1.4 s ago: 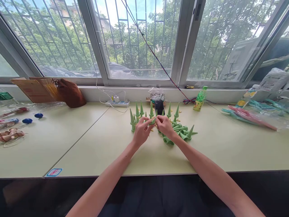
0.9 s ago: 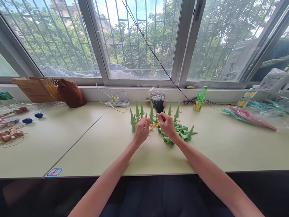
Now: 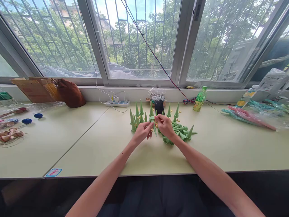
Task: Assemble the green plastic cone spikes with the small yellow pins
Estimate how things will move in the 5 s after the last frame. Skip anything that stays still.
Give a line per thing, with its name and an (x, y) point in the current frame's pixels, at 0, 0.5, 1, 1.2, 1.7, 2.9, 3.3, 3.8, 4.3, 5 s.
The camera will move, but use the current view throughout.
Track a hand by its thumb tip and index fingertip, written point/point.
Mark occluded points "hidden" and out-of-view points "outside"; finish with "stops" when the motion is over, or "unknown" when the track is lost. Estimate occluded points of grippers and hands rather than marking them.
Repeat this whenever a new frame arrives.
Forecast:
green plastic cone spike: (154, 127) (153, 124) (153, 124) (153, 122) (151, 124) (152, 120) (152, 121) (153, 122) (153, 123) (154, 124)
left hand: (155, 124)/(153, 130) (157, 127)/(156, 127) (154, 126)/(155, 125) (154, 125)/(154, 124) (152, 119)/(154, 128) (155, 126)/(155, 125) (154, 125)/(154, 123) (151, 119)/(153, 132) (152, 120)/(156, 130) (157, 126)/(153, 128)

